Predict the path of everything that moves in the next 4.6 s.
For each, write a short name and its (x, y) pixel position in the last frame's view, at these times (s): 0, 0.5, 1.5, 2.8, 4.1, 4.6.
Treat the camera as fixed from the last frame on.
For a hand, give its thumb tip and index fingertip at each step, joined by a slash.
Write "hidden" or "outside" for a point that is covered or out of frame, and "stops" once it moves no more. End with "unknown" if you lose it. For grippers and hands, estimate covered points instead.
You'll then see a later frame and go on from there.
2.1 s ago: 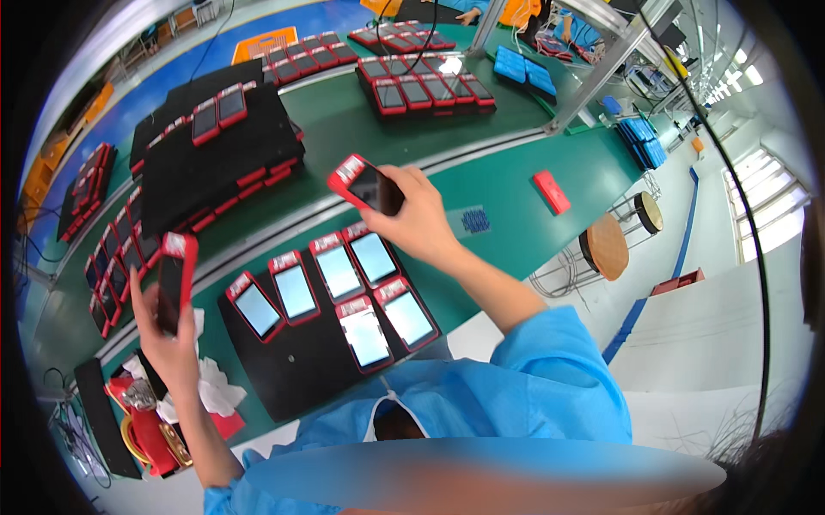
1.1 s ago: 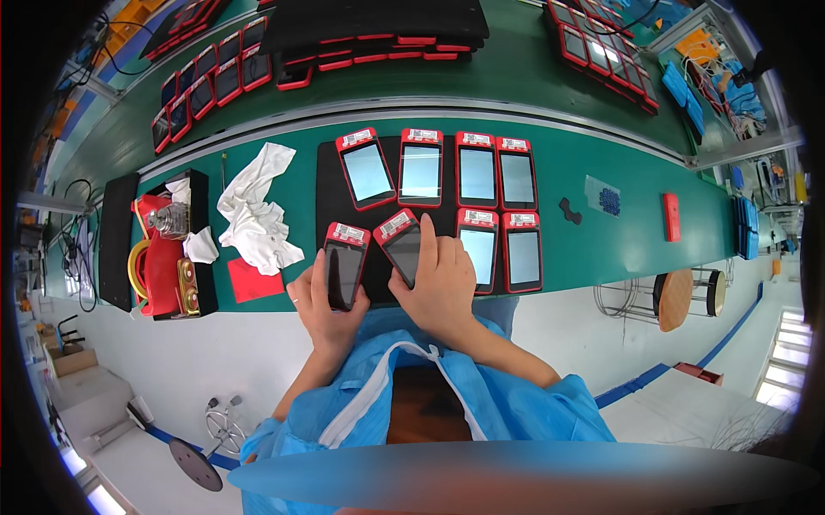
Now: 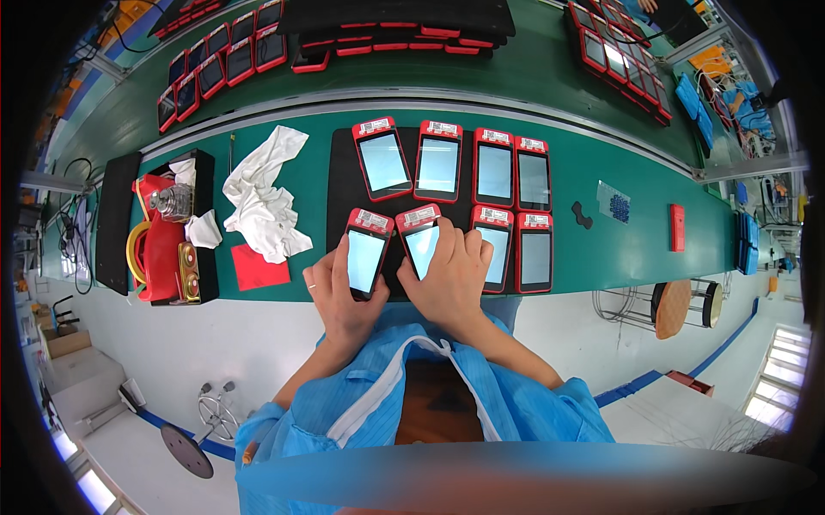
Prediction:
red handheld terminal: (366, 252) (378, 246) (403, 249) stops
red handheld terminal: (423, 242) (437, 243) (448, 250) stops
red handheld terminal: outside outside outside outside (279, 132) (325, 227)
red handheld terminal: hidden hidden hidden outside (537, 47) (576, 238)
left hand: (373, 278)/(345, 238) (380, 254)/(372, 224) (356, 304)/(341, 243) (388, 164)/(365, 116) (295, 143)/(254, 102) (341, 242)/(299, 207)
right hand: (410, 261)/(442, 220) (428, 262)/(463, 220) (512, 287)/(557, 237) outside (513, 71)/(537, 39) (558, 248)/(592, 231)

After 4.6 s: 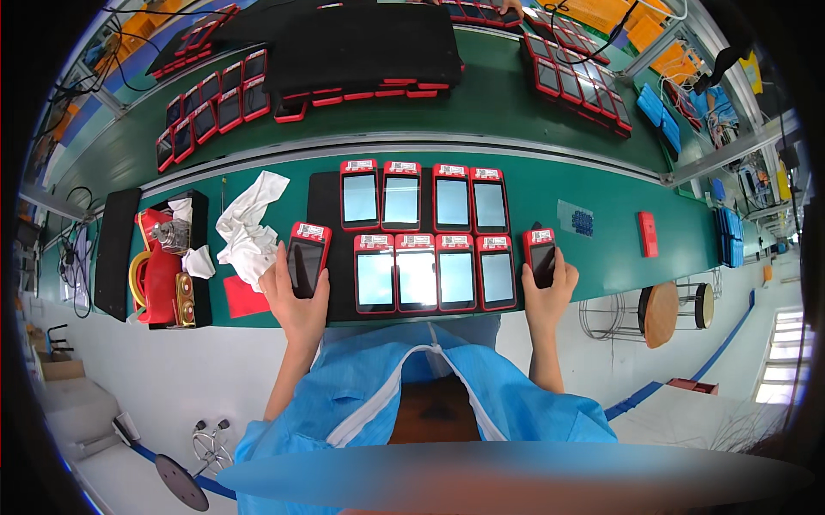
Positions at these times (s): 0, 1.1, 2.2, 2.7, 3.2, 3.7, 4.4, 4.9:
red handheld terminal: (305, 259) (328, 273) (333, 273) (336, 273) (339, 270) (334, 274) stops
red handheld terminal: (541, 256) (540, 261) (545, 255) (310, 181) (325, 198) stops
left hand: (321, 274)/(283, 242) (341, 292)/(307, 256) (346, 291)/(308, 256) (350, 289)/(311, 258) (354, 286)/(313, 255) (351, 292)/(311, 261) (344, 299)/(306, 269) (344, 299)/(307, 270)
right hand: (526, 269)/(558, 249) (523, 271)/(556, 252) (528, 264)/(564, 244) (304, 200)/(340, 158) (312, 176)/(352, 140) (540, 237)/(542, 231) (534, 264)/(534, 259) (532, 264)/(533, 259)

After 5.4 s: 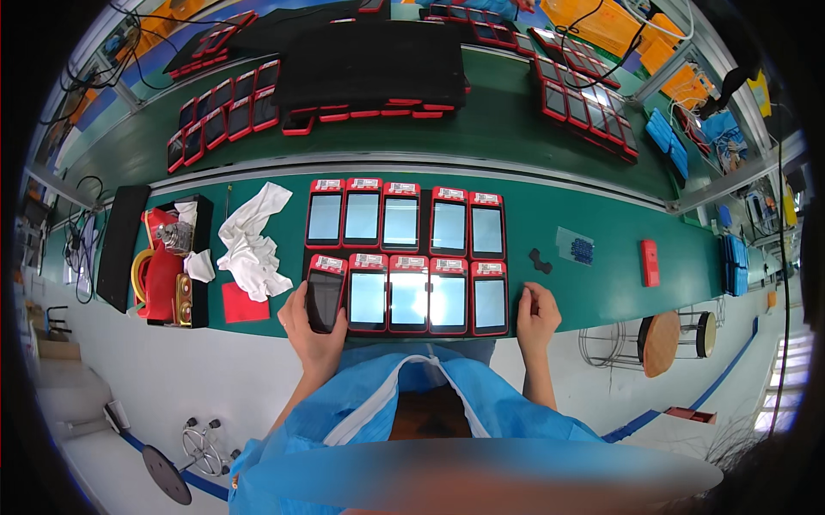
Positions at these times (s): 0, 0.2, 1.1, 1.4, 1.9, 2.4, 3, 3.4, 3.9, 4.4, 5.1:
red handheld terminal: (324, 292) (325, 292) (327, 292) (325, 291) (335, 292) (341, 289) (335, 290) (326, 291) (322, 294) stops
black foam sheet: (371, 64) (371, 64) (371, 64) (371, 64) (336, 68) (144, 180) (128, 219) stops
left hand: (339, 315)/(304, 284) (340, 314)/(305, 283) (340, 314)/(309, 285) (341, 313)/(309, 284) (348, 312)/(312, 284) (356, 309)/(320, 280) (349, 310)/(312, 281) (343, 316)/(306, 282) (339, 320)/(303, 291) stops
right hand: (527, 290)/(528, 285) (528, 290)/(528, 285) (530, 289)/(530, 284) (502, 144)/(502, 140) (399, 80)/(398, 83) (159, 165)/(164, 169) (449, 158)/(436, 152) (541, 285)/(538, 278) (523, 294)/(520, 287) (517, 296)/(515, 288) (511, 294)/(509, 283)

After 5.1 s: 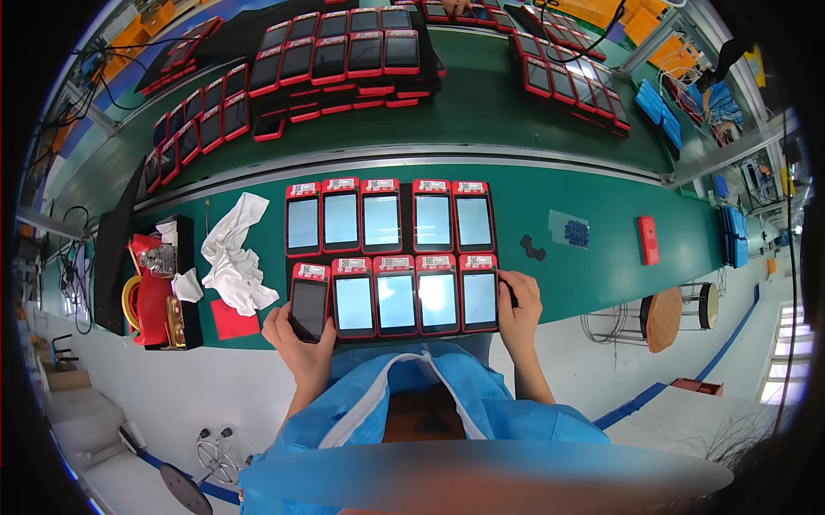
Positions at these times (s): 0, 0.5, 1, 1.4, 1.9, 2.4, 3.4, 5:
red handheld terminal: (308, 301) (310, 302) (310, 301) (310, 301) (311, 300) (302, 283) (558, 288) (562, 258)
left hand: (327, 323)/(288, 305) (327, 324)/(290, 306) (326, 323)/(290, 304) (328, 324)/(291, 305) (330, 324)/(291, 305) (319, 308)/(278, 279) (284, 300)/(271, 274) (285, 298)/(285, 286)

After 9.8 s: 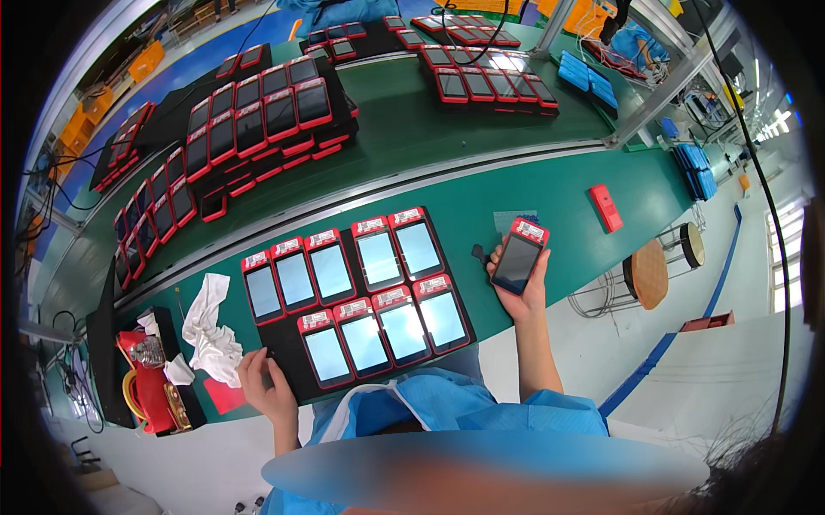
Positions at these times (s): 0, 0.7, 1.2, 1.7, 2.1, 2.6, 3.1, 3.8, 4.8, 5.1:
red handheld terminal: (520, 256) (519, 255) (519, 255) (517, 255) (414, 288) (296, 347) (239, 298) (252, 290) (243, 288) (244, 289)
red handheld terminal: (312, 103) (312, 103) (312, 103) (312, 103) (312, 103) (312, 103) (312, 103) (327, 92) (482, 186) (469, 192)
left hand: (268, 362)/(263, 351) (268, 362)/(263, 350) (271, 358)/(262, 345) (271, 358)/(261, 345) (274, 356)/(264, 341) (268, 355)/(295, 314) (211, 308)/(238, 271) (230, 297)/(254, 269) (223, 296)/(244, 270) (224, 297)/(246, 271)
right hand: (551, 247)/(505, 237) (551, 247)/(506, 237) (550, 247)/(507, 237) (549, 247)/(504, 237) (445, 253)/(385, 277) (288, 310)/(282, 332) (297, 177)/(311, 159) (324, 109)/(352, 85) (472, 200)/(500, 176) (461, 209)/(489, 181)

